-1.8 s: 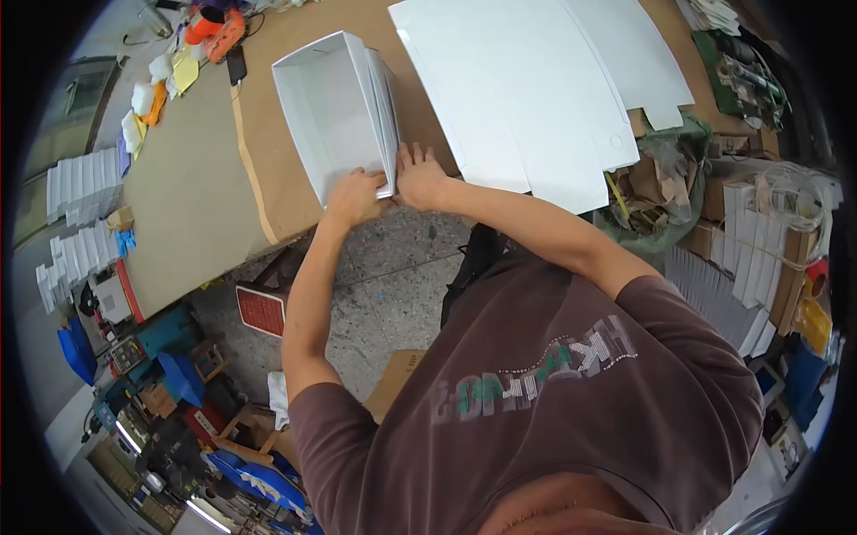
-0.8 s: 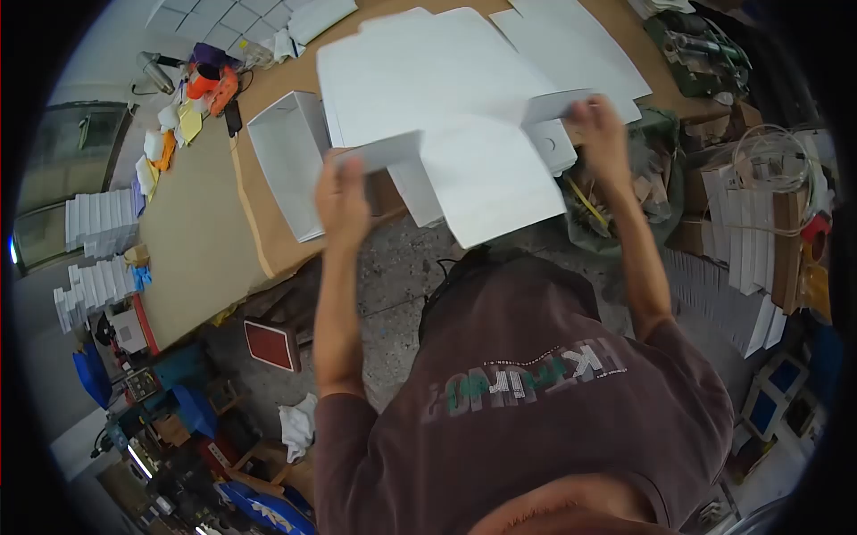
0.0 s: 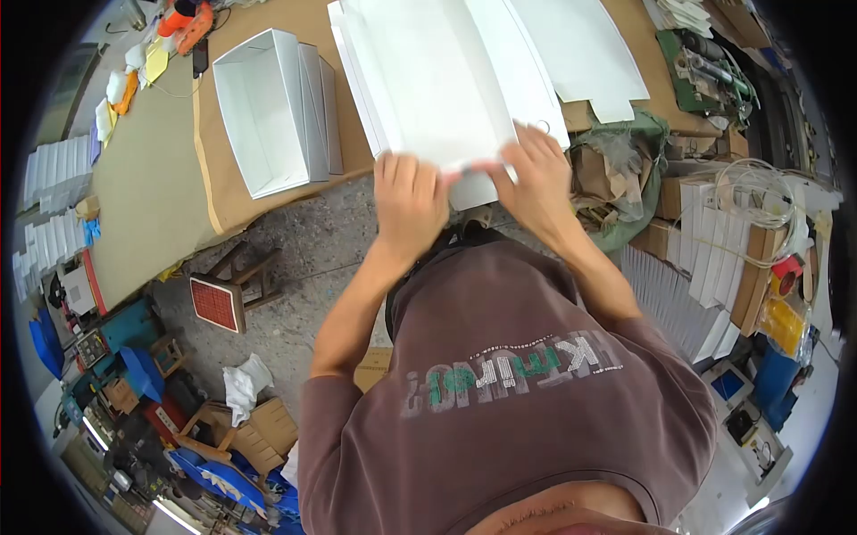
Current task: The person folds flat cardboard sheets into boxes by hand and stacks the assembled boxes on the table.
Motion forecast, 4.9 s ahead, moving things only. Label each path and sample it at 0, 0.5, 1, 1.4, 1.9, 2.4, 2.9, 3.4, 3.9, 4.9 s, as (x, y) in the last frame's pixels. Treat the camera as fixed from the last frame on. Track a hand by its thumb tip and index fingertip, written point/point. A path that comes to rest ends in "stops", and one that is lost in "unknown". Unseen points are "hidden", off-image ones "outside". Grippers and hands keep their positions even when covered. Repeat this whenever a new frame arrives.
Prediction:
white cardboard box: (431, 87) (459, 167) (464, 153) (326, 104) (229, 169) (231, 158) (236, 137) (242, 118) stops
white cardboard box: (520, 74) (520, 74) (520, 74) (520, 74) (520, 74) (520, 74) (520, 74) (520, 74) (491, 61) (443, 104)
left hand: (450, 175)/(432, 167) (400, 83)/(393, 23) (411, 70)/(412, 43) (337, 234)/(344, 196) (240, 266)/(245, 261) (236, 256)/(251, 243) (253, 218)/(262, 201) (410, 197)/(390, 138) (325, 123)/(347, 98) (459, 187)/(437, 168)
right hand: (481, 169)/(504, 148) (502, 51)/(488, 30) (442, 59)/(441, 52) outside (217, 82)/(236, 62) (233, 69)/(237, 63) (210, 77)/(219, 61) (440, 71)/(444, 53) (599, 108)/(587, 84) (514, 168)/(521, 134)

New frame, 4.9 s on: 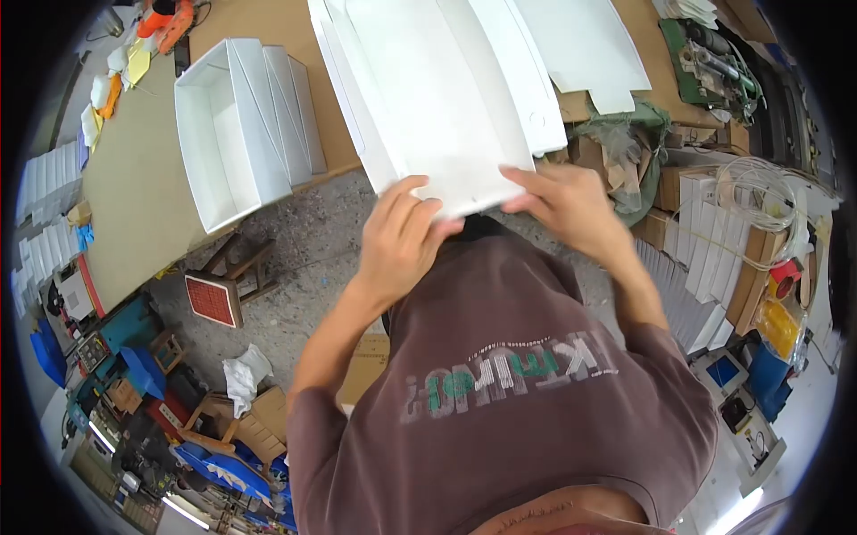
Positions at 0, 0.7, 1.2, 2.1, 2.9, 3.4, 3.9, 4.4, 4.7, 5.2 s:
white cardboard box: (431, 107) (451, 133) (448, 118) (192, 137) stops
white cardboard box: (526, 87) (526, 87) (526, 87) (526, 87) (526, 87) (456, 82) (445, 98) (426, 65) (434, 111) (472, 133)
left hand: (449, 199)/(426, 181) (389, 50)/(388, 15) (490, 237)/(483, 175) (384, 208)/(352, 154) (375, 169)/(369, 151) (380, 166)/(376, 152) (377, 148)/(380, 132) (446, 140)/(435, 133) (446, 205)/(424, 178) (396, 49)/outside
right hand: (509, 177)/(517, 139) (431, 42)/(407, 17) (440, 3)/(448, 6) (357, 95)/(359, 45) (373, 292)/(380, 277) (382, 301)/(382, 282) (570, 117)/(571, 106) (470, 125)/(476, 102) (508, 180)/(511, 138) (502, 15)/outside

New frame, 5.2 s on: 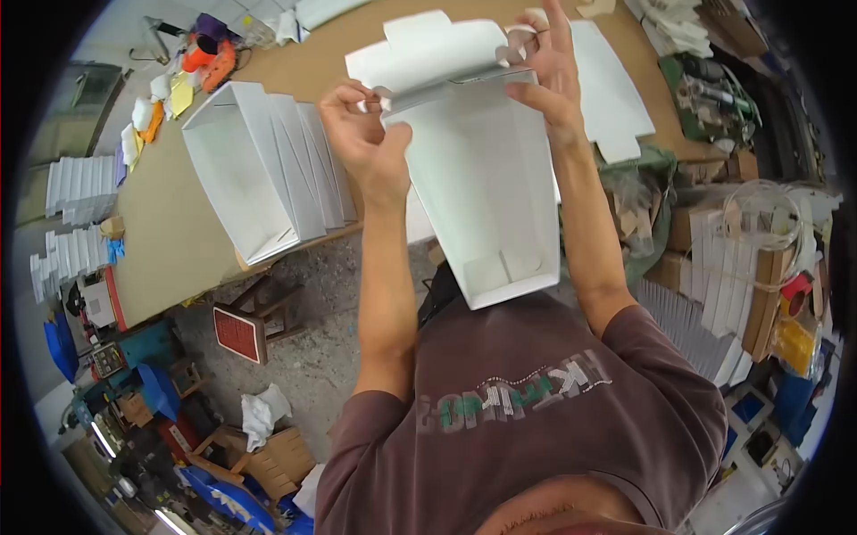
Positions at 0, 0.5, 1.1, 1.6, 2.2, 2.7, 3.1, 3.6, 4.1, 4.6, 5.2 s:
white cardboard box: (482, 187) (477, 176) (236, 235) (234, 185) stops
white cardboard box: (435, 56) (435, 56) (435, 56) (435, 56) (496, 109) (445, 125) (449, 140) (461, 134) (466, 206) (464, 200) (157, 212)
left hand: (419, 117)/(410, 70) (431, 110)/(420, 87) (250, 331)/(254, 305) (420, 256)/(409, 206) (374, 191)/(388, 175) (461, 198)/(463, 190) (467, 194)/(463, 185) (479, 194)/(463, 194) (421, 120)/(422, 97) (414, 118)/(415, 96) (278, 317)/(288, 275)
right hand: (501, 86)/(479, 46) (462, 87)/(457, 89) (185, 124)/(185, 113) (188, 124)/(191, 115) (435, 248)/(431, 218) (511, 214)/(501, 195) (516, 225)/(497, 192) (499, 190)/(517, 180) (486, 104)/(474, 90) (442, 116)/(442, 113) (332, 154)/(334, 109)

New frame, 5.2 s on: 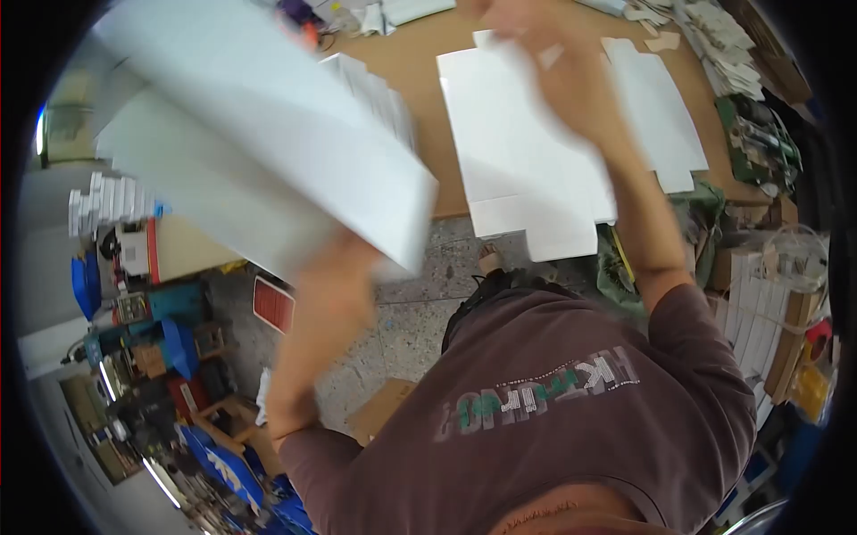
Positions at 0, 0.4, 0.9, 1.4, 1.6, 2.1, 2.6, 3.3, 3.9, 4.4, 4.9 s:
white cardboard box: (261, 140) (294, 140) (296, 135) (296, 135) (296, 135) (296, 135) (296, 135) (296, 135) (296, 135) hidden hidden
white cardboard box: (522, 147) (522, 147) (529, 128) (576, 138) (536, 128) (535, 130) (538, 156) (548, 204) (547, 181) (289, 182) (278, 145)
left hand: (364, 266)/(386, 227) (361, 240)/(340, 204) (494, 215)/(487, 199) (486, 184)/(490, 166) (530, 206)/(536, 200) (532, 196)/(521, 189) (546, 235)/(531, 230) (509, 124)/(512, 100) (544, 272)/(549, 224) (280, 302)/(286, 294) (512, 231)/(497, 192)
right hand: (455, 124)/(456, 90) (357, 232)/(367, 154) (511, 237)/(507, 202) (661, 186)/(671, 169) (566, 233)/(569, 204) (555, 190)/(557, 176) (578, 221)/(592, 206) (553, 126)/(545, 79) (558, 87)/(563, 86) (272, 79)/(256, 56) (259, 51)/(264, 40)

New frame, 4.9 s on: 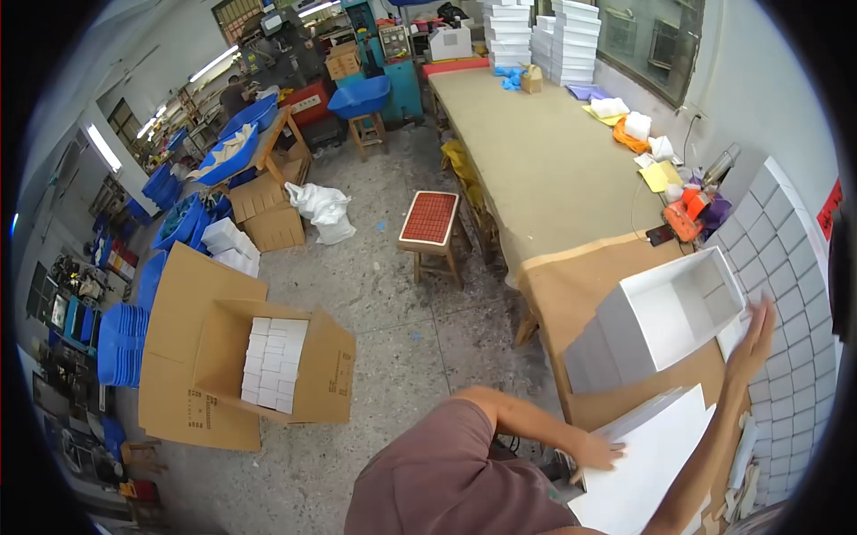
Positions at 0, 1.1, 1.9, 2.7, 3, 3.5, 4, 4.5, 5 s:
white cardboard box: (643, 468) (663, 479) (624, 515) (603, 495) (675, 478) (667, 297) (696, 274) stops
white cardboard box: hidden (709, 484) (709, 484) (709, 484) (709, 484) (709, 484) (654, 476) (672, 522) (671, 482)
left hand: (589, 487)/(617, 467) (621, 508)/(632, 501) (674, 477)/(684, 478) (651, 477)/(675, 459) (568, 515)/(602, 519) (635, 391)/(644, 353) (584, 469)/(607, 463) (674, 500)/(677, 505) (620, 501)/(626, 499)
right hand: (755, 312)/(756, 301) (599, 525)/(618, 516) (685, 518)/(686, 498) (668, 489)/(667, 488) (725, 497)/(723, 499) (630, 366)/(683, 359) (631, 506)/(659, 495) outside/(646, 534) (592, 527)/(617, 515)

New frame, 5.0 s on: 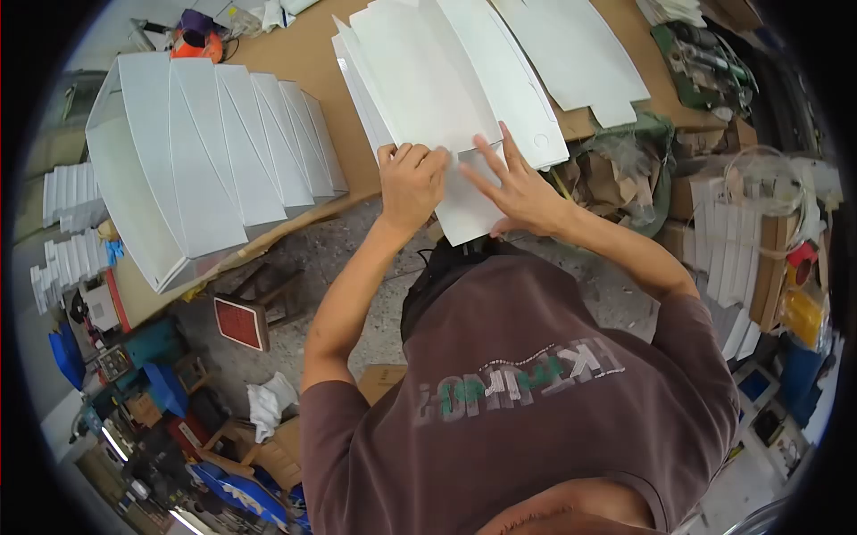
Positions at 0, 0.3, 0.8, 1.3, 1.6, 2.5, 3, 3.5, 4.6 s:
white cardboard box: (422, 83) (425, 91) (425, 88) (453, 169) (470, 158) (102, 288) (129, 181) (130, 197) (130, 197)
white cardboard box: (512, 80) (512, 80) (512, 80) (512, 80) (512, 80) (512, 80) (512, 80) (512, 80) (438, 82)
left hand: (447, 162)/(444, 154) (443, 164)/(438, 157) (452, 161)/(437, 152) (386, 79)/(400, 67) (399, 79)/(391, 37) (153, 413)/(160, 389) (102, 313)/(107, 305) (398, 194)/(402, 171) (452, 163)/(448, 150)
right hand: (495, 191)/(473, 162) (483, 204)/(482, 156) (465, 144)/(483, 126) (462, 71)/(444, 61) (470, 67)/(466, 18) unknown

